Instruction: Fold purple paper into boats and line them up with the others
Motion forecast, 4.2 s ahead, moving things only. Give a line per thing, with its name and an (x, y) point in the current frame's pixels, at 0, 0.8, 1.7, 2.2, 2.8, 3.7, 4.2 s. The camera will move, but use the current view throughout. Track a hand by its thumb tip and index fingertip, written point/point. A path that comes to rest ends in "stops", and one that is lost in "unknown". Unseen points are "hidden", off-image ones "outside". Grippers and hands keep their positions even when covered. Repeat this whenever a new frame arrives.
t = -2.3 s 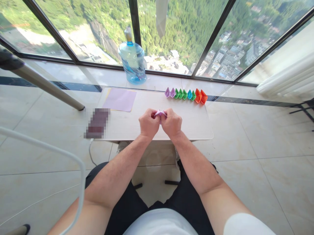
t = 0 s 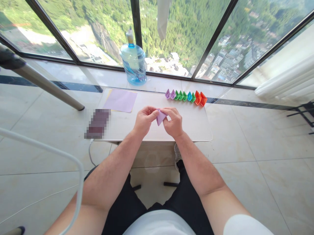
left hand: (160, 111)/(156, 112) (159, 114)/(157, 116) (159, 112)/(157, 113) (156, 108)/(152, 109) (159, 113)/(158, 106) (166, 118)/(162, 115) (167, 120)/(162, 120)
right hand: (165, 116)/(159, 111) (165, 119)/(158, 117) (165, 119)/(160, 116) (161, 117)/(159, 111) (161, 112)/(160, 109) (160, 114)/(162, 116) (161, 113)/(164, 117)

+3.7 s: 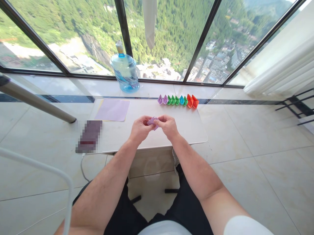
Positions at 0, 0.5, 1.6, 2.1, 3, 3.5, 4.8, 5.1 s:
left hand: (160, 124)/(155, 121) (161, 126)/(156, 126) (151, 122)/(152, 117) (153, 121)/(152, 116) (150, 121)/(149, 118) (153, 122)/(151, 119) (155, 121)/(149, 121) (154, 119)/(149, 118)
right hand: (153, 120)/(156, 122) (154, 120)/(157, 124) (157, 123)/(156, 119) (158, 123)/(157, 116) (159, 121)/(157, 118) (158, 122)/(157, 118) (160, 118)/(163, 119) (159, 117)/(162, 118)

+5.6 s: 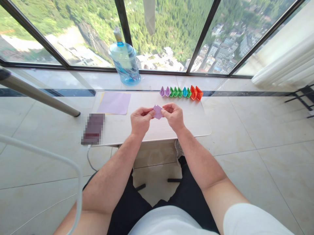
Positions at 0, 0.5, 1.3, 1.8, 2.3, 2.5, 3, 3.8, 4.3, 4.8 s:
left hand: (157, 110)/(153, 110) (159, 112)/(154, 107) (156, 110)/(151, 109) (156, 111)/(152, 110) (158, 113)/(155, 112) (157, 113)/(154, 113) (156, 112)/(154, 113) (156, 113)/(154, 114) (154, 111)/(155, 113) (158, 117)/(155, 117)
right hand: (160, 109)/(163, 108) (161, 108)/(163, 108) (159, 109)/(161, 109) (158, 110)/(160, 109) (157, 112)/(158, 111) (157, 112)/(157, 112) (153, 115)/(157, 112) (155, 115)/(158, 114) (157, 116)/(157, 115) (155, 116)/(158, 119)

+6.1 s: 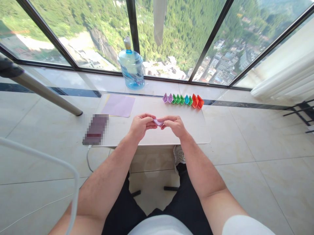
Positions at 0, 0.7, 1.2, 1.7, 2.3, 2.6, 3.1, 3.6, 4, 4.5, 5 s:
left hand: (157, 119)/(155, 119) (162, 121)/(159, 122) (160, 120)/(157, 122) (165, 124)/(161, 120) (164, 124)/(160, 118) (163, 121)/(160, 119) (161, 119)/(158, 117) (164, 121)/(158, 117) (163, 122)/(159, 119) (163, 121)/(157, 117) (162, 123)/(160, 111)

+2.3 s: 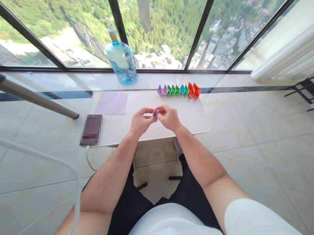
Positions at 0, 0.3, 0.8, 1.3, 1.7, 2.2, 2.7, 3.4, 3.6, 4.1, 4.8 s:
left hand: (159, 117)/(155, 112) (159, 115)/(156, 112) (155, 113)/(152, 111) (159, 115)/(152, 111) (158, 115)/(154, 113) (157, 114)/(152, 111) (157, 116)/(154, 104) (153, 116)/(153, 111) (154, 117)/(153, 113) stops

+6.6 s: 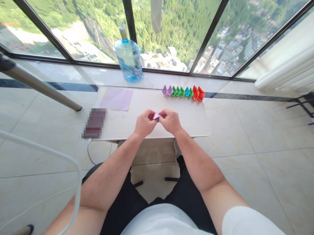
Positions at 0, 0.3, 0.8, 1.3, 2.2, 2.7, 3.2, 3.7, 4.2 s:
folded purple paper: (156, 117) (156, 119) (156, 119) (156, 118) (158, 111) (160, 111) (162, 110) (162, 110) (159, 110)
left hand: (158, 120)/(157, 118) (157, 121)/(157, 121) (155, 118)/(158, 120) (156, 116)/(156, 113) (158, 113)/(156, 108) (159, 112)/(158, 107) (157, 111)/(158, 107) (158, 112)/(160, 108) (156, 109)/(158, 106)

